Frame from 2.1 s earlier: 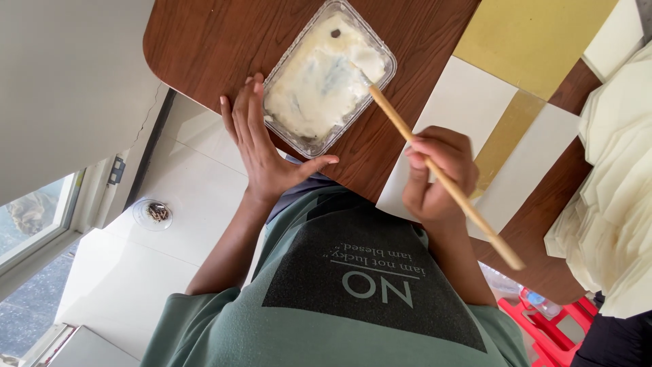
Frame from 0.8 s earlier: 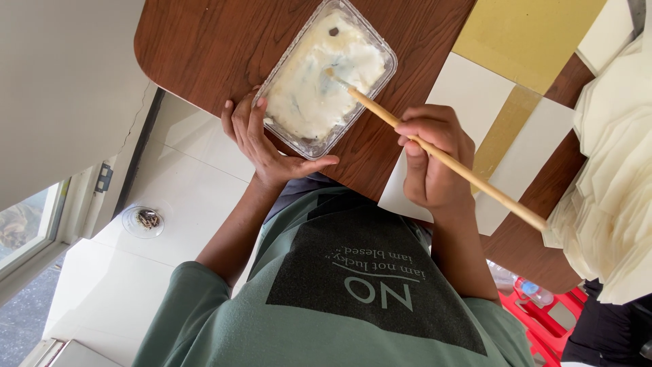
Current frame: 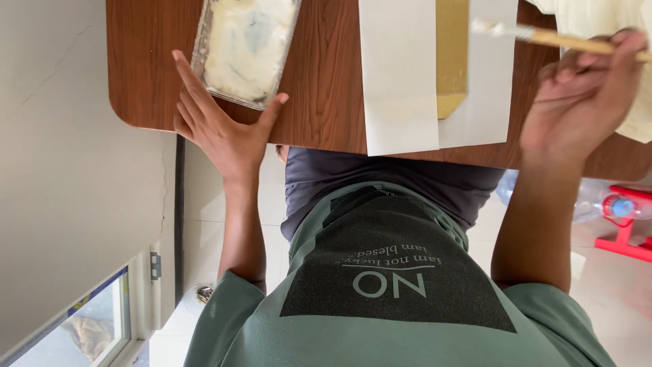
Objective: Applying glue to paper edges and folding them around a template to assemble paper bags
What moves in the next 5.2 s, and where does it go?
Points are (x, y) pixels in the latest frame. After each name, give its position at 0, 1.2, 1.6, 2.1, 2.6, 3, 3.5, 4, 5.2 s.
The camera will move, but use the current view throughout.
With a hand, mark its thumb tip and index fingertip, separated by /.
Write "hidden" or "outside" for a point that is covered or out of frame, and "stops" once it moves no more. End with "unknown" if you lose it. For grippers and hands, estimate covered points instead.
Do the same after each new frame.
long wooden glue brush: (581, 44) hidden (523, 83) (532, 23) (518, 70) (526, 7) (530, 68) (528, 22) outside
left hand: (289, 96)/(175, 64) (434, 102)/(429, 37) (436, 101)/(420, 25) (437, 99)/(415, 29) (437, 102)/(415, 29) (440, 100)/(417, 29) (440, 103)/(418, 28) (440, 102)/(419, 28) (438, 108)/(424, 20)

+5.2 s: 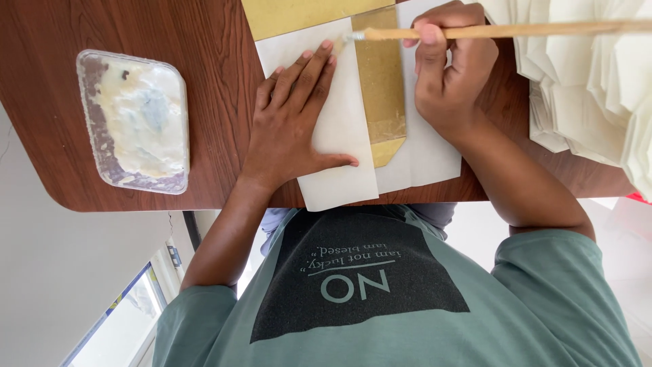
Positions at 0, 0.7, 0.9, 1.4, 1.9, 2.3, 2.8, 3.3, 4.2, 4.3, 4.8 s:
long wooden glue brush: (479, 32) (483, 57) (459, 25) (470, 55) (467, 125) (470, 131) (478, 118) (477, 102) (422, 114) (434, 114) (455, 109)
left hand: (367, 165)/(333, 62) (367, 165)/(334, 62) (367, 167)/(333, 61) (367, 165)/(333, 62) (368, 165)/(333, 61) (367, 165)/(334, 61) (368, 166)/(334, 62) (366, 166)/(335, 63) (362, 172)/(336, 75) stops
right hand: (433, 28)/(420, 31) (456, 58)/(436, 60) (448, 22)/(433, 31) (431, 53)/(423, 47) (421, 113)/(413, 105) (412, 122)/(408, 115) (414, 125)/(410, 123) (419, 118)/(411, 117) (412, 118)/(401, 123) (426, 120)/(409, 124) (444, 114)/(421, 116)

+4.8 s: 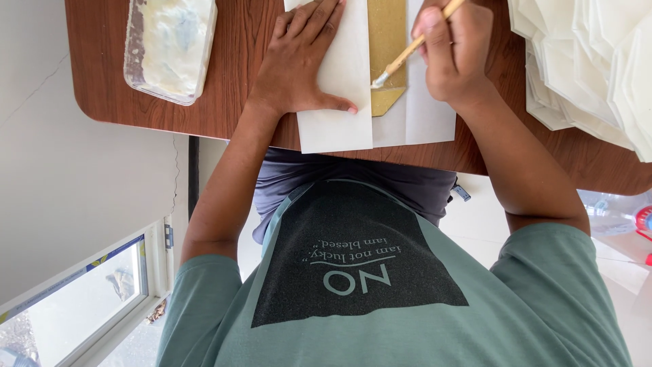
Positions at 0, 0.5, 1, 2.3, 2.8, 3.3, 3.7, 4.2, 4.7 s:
long wooden glue brush: (443, 14) outside outside (245, 8) outside outside (450, 114) outside (430, 74)
clear plastic glue tub: (170, 36) (170, 36) (161, 26) (187, 40) (190, 37) (172, 32) stops
left hand: (360, 113)/(341, 3) (284, 50)/outside (178, 71)/(67, 45) (195, 84)/(122, 77) (217, 96)/(105, 79) (212, 99)/(130, 46) (321, 65)/(303, 19) (327, 70)/(310, 19) (326, 70)/(313, 20)
right hand: (432, 9)/(415, 32) outside outside (210, 10)/(220, 14) outside outside (422, 107)/(423, 102) outside/(407, 3) (389, 59)/(391, 73)

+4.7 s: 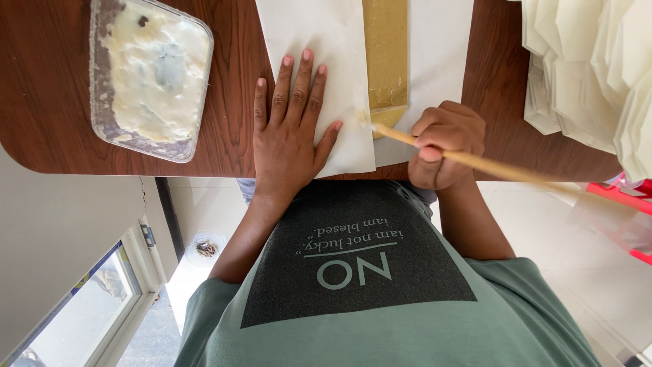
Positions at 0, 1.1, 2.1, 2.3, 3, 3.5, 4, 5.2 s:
long wooden glue brush: (467, 159) (442, 194) (435, 210) (456, 213) (454, 234) (472, 200) (467, 213) (451, 215)
left hand: (342, 118)/(323, 65) (344, 125)/(331, 75) (352, 132)/(328, 76) (346, 125)/(331, 75) (348, 125)/(331, 75) (348, 127)/(333, 78) (348, 126)/(331, 78) (347, 126)/(329, 74)
right hand: (429, 146)/(420, 140) (418, 188)/(413, 165) (414, 200)/(407, 178) (425, 206)/(418, 187) (426, 218)/(417, 202) (433, 198)/(421, 186) (429, 197)/(420, 178) (422, 203)/(414, 187)

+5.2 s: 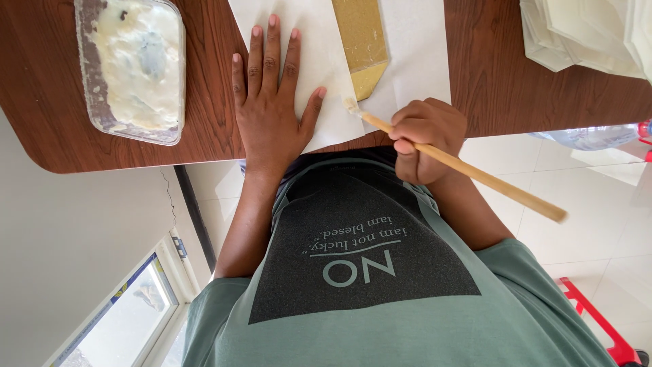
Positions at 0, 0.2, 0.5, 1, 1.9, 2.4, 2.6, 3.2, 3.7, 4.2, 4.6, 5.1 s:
long wooden glue brush: (440, 155) (448, 132) outside outside (464, 35) outside outside outside (451, 156) (493, 164) (490, 118) (213, 82)
left hand: (324, 85)/(296, 32) (323, 85)/(295, 32) (317, 78)/(294, 23) (314, 72)/(295, 13) (330, 103)/outside (328, 106)/outside (330, 106)/outside (331, 107)/outside (333, 104)/outside (335, 106)/outside (290, 91)/(270, 31) (145, 136)/(143, 139)
right hand: (403, 144)/(398, 133) (405, 133)/(399, 131) (389, 8)/(385, 27) outside (397, 36)/(393, 43) outside outside outside (413, 144)/(408, 131) (455, 157)/(440, 148) (450, 107)/(464, 102) (216, 57)/(229, 37)

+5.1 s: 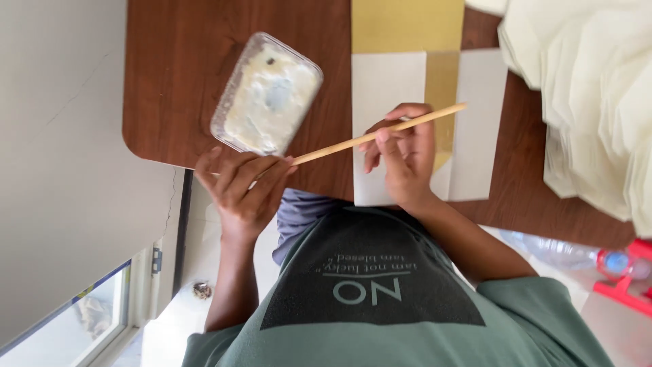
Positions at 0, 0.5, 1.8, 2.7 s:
long wooden glue brush: (351, 143) (261, 119) (272, 105) (272, 105)
folded white paper sheet: (425, 127) (425, 127) (423, 130) (404, 131)
left hand: (291, 165)/(292, 168) (221, 139)/(223, 140) (415, 134)/(413, 80) (418, 141)/(414, 76)
right hand: (382, 134)/(391, 123) (341, 68)/(344, 60) (491, 96)/(512, 83) (446, 76)/(457, 84)

